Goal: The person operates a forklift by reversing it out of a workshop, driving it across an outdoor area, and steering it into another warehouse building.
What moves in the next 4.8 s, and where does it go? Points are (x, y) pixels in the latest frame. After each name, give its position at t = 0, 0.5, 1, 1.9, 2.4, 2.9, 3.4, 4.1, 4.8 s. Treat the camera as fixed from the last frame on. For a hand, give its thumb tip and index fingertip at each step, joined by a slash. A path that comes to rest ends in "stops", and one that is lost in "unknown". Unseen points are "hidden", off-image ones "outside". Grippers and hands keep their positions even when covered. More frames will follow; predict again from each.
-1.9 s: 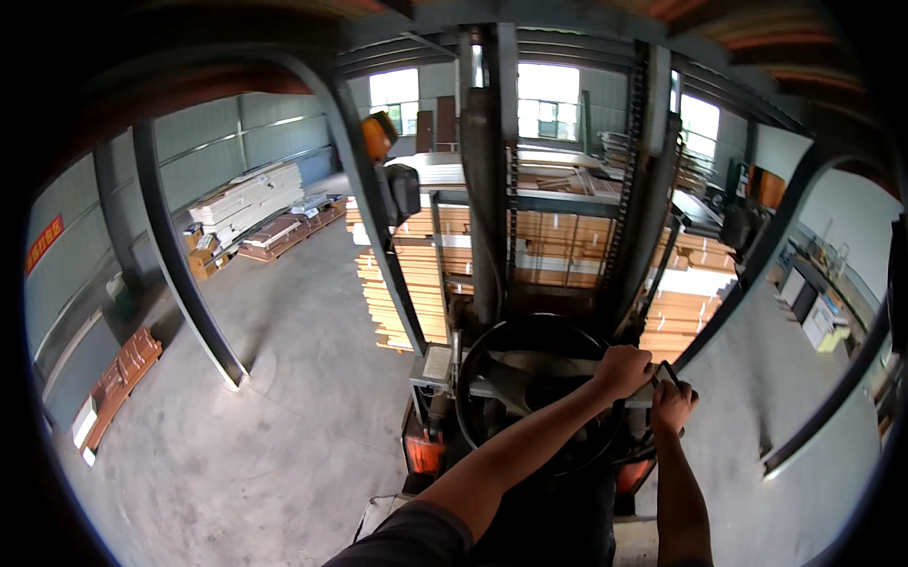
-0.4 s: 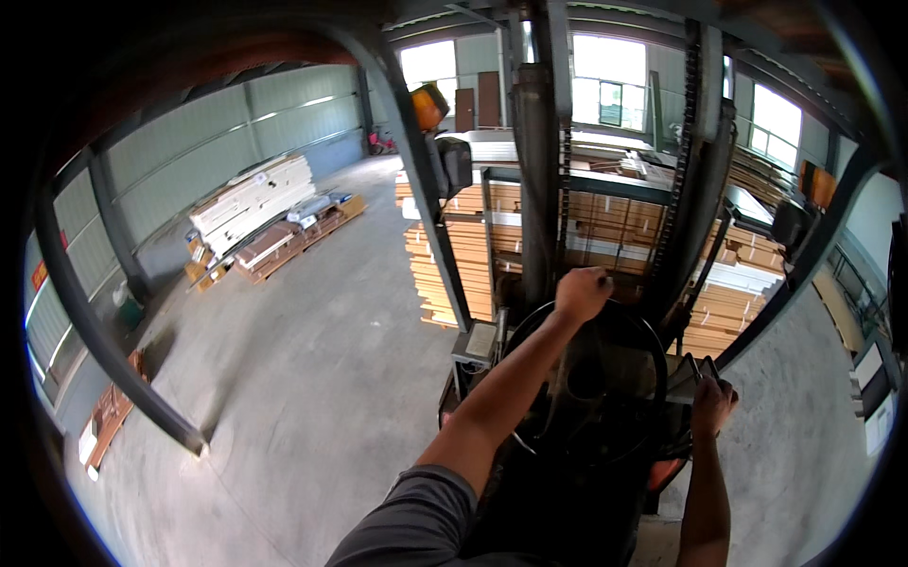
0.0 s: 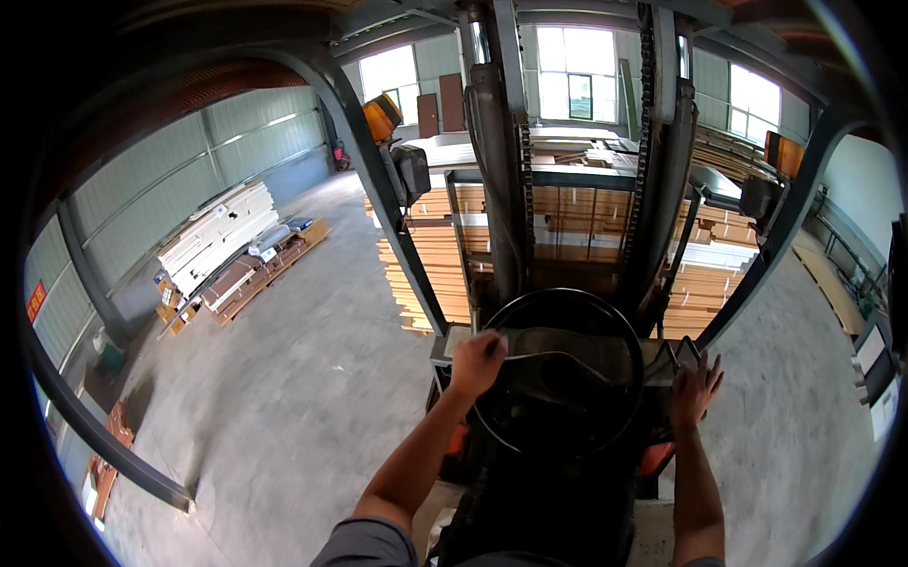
black steering wheel: (559, 374) (544, 376) (552, 369) (543, 377) (545, 377) (566, 362) (570, 358) (577, 356) (550, 384)
inner black control lever: (675, 363) (667, 385) (672, 355) (671, 364) (670, 362) (675, 345) (677, 348) (679, 333) (675, 367)
outer black control lever: (697, 356) (693, 374) (687, 351) (684, 356) (685, 355) (692, 343) (695, 345) (697, 332) (687, 364)
left hand: (503, 340)/(497, 344) (628, 437)/(620, 435) (654, 328)/(650, 328) (588, 451)/(580, 448) (503, 326)/(502, 330) (513, 307)/(510, 317) (552, 406)/(551, 411) (525, 285)/(526, 298) (545, 287)/(539, 295)
right hand: (684, 372)/(686, 367) (677, 396)/(680, 386) (677, 359)/(679, 355) (677, 367)/(681, 362) (678, 366)/(682, 360) (681, 354)/(684, 349) (682, 353)/(685, 348) (683, 342)/(685, 340) (679, 372)/(683, 366)

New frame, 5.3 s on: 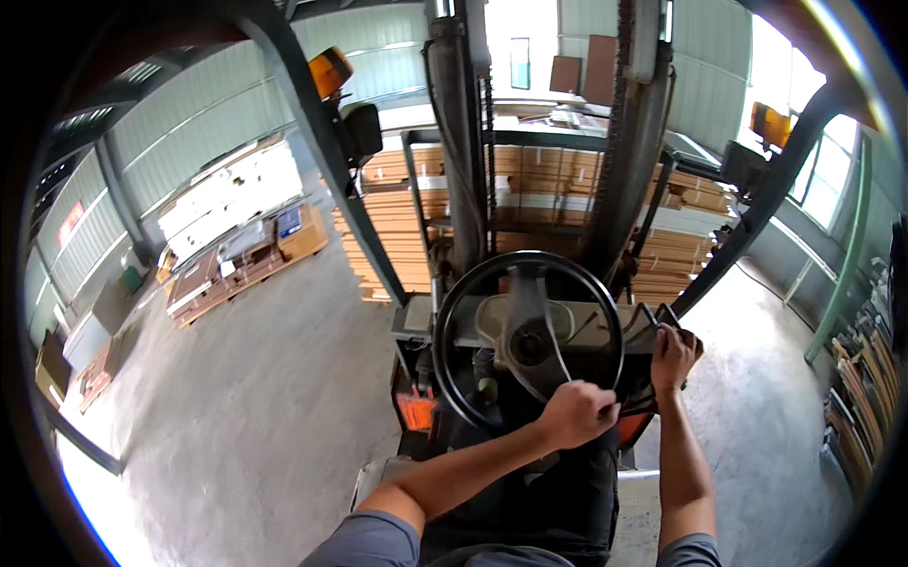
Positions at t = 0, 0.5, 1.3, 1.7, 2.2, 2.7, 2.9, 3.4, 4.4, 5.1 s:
black steering wheel: (529, 343) (538, 333) (566, 335) (553, 366) (558, 355) (559, 348) (567, 341) (564, 355) (550, 377) (539, 355)
inner black control lever: (654, 323) (658, 315) (669, 306) (669, 334) (667, 324) (672, 319) (674, 313) (680, 327) (673, 357) (656, 324)
outer black control lever: (674, 320) (679, 313) (689, 306) (686, 328) (685, 318) (689, 315) (693, 311) (696, 323) (686, 351) (673, 319)
left hand: (613, 407)/(600, 411) (617, 246)/(610, 255) (516, 256)/(517, 265) (645, 287)/(634, 287) (525, 384)/(517, 396) (626, 250)/(616, 254) (570, 228)/(560, 239) (678, 364)/(666, 367) (652, 341)/(644, 343) (657, 375)/(646, 377)
right hand: (662, 331)/(664, 327) (664, 324)/(666, 319) (671, 315)/(671, 311) (679, 340)/(681, 334) (676, 331)/(677, 326) (677, 328)/(679, 322) (680, 323)/(682, 318) (687, 337)/(688, 331) (673, 358)/(677, 348) (667, 330)/(668, 329)

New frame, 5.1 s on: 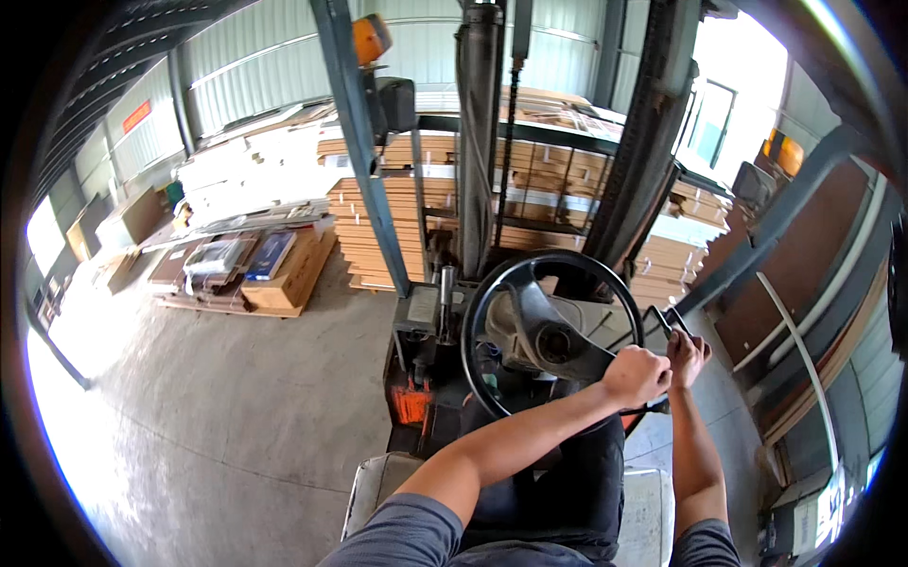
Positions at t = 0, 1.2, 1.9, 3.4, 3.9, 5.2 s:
black steering wheel: (553, 343) (537, 368) (538, 348) (551, 281) (525, 302) (514, 277)
inner black control lever: (665, 327) (656, 350) (662, 331) (636, 267) stops
outer black control lever: (682, 325) (667, 349) (673, 330) (667, 284) (647, 287) (645, 280)
left hand: (668, 374)/(656, 375) (583, 266)/(575, 271) (537, 385)/(526, 392) (526, 207)/(521, 213) (597, 235)/(588, 242) (482, 213)/(476, 223)
right hand: (676, 334)/(676, 333) (667, 357)/(670, 351) (673, 349)/(678, 336) (659, 285)/(664, 295) (642, 278)/(661, 297) (635, 266)/(648, 284)

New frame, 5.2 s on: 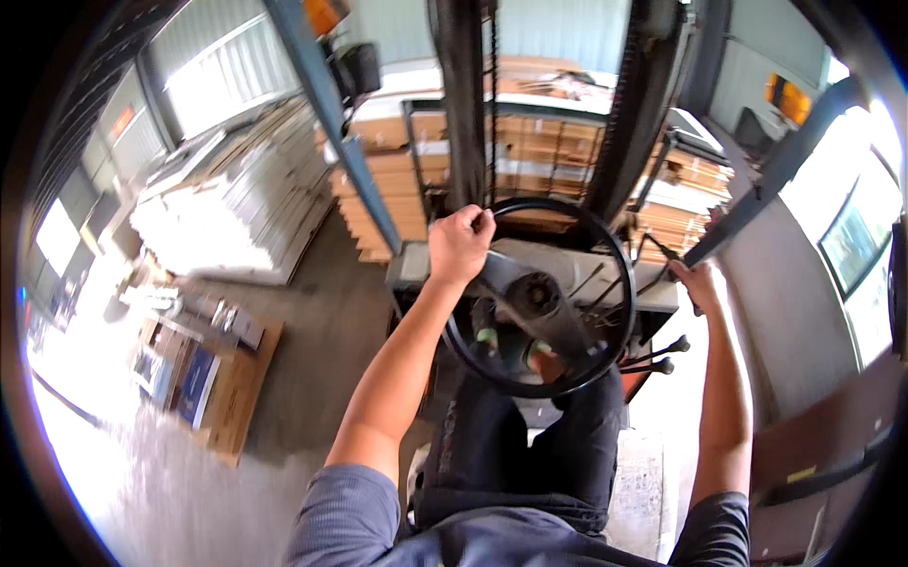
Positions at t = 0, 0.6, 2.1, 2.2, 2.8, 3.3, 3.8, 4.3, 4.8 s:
black steering wheel: (536, 295) (536, 309) (556, 283) (554, 283) (545, 287) (546, 292) (549, 291) (549, 285) (560, 281)
inner black control lever: (665, 252) (665, 252) (705, 222) (704, 221) (681, 240) (681, 240) (681, 240) (697, 264) (706, 216)
left hand: (489, 213)/(481, 226) (580, 199)/(569, 210) (562, 167)/(546, 178) (524, 178)/(508, 195) (501, 196)/(487, 214) (506, 199)/(492, 216) (508, 196)/(496, 214) (504, 192)/(492, 211) (513, 187)/(504, 208)
right hand: (674, 261)/(689, 282) (682, 272)/(700, 297) (682, 225)/(711, 219) (682, 225)/(711, 218) (673, 283)/(692, 261) (678, 265)/(696, 285) (677, 261)/(698, 284) (673, 290)/(701, 273) (680, 220)/(706, 215)

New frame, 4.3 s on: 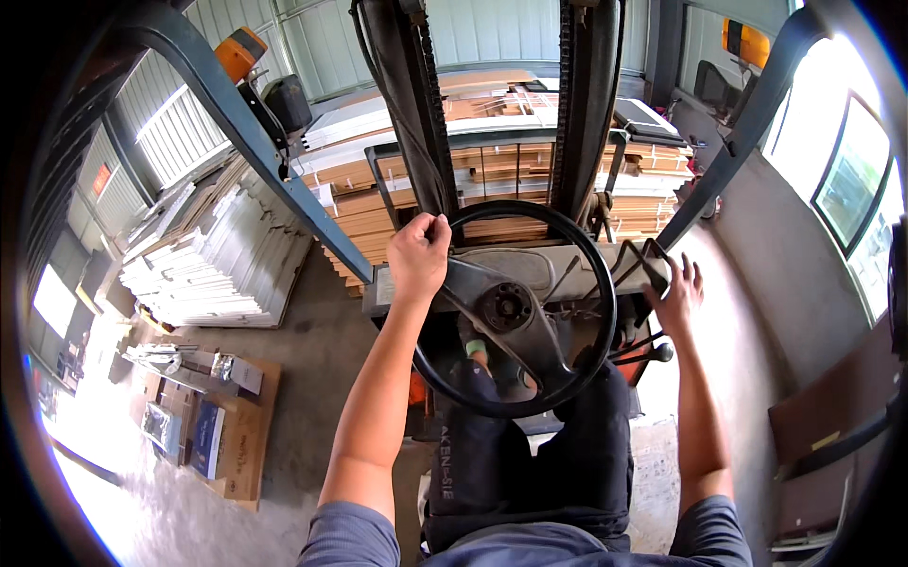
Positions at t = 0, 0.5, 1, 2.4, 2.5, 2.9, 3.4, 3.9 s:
black steering wheel: (506, 308) (518, 301) (521, 305) (529, 301) (528, 304) (517, 307) (521, 303) (525, 419)
inner black control lever: (648, 269) (658, 206) (672, 210) (702, 266) (698, 266) (696, 268) (699, 262) (720, 518)
outer black control lever: (664, 257) (648, 261) (648, 261) (679, 264) (679, 264) (675, 263) (676, 261) (700, 336)
left hand: (442, 219)/(434, 242) (450, 212)/(445, 236) (452, 214)/(449, 239) (567, 399)/(556, 408) (477, 341)/(462, 360) (633, 233)/(622, 237) (439, 295)/(437, 315) (537, 273)/(521, 289)
right hand: (647, 283)/(675, 259) (642, 208)/(670, 196) (647, 213)/(675, 200) (661, 275)/(667, 272) (661, 271)/(666, 271) (662, 272)/(666, 265) (663, 270)/(666, 262) (690, 361)/(695, 346)

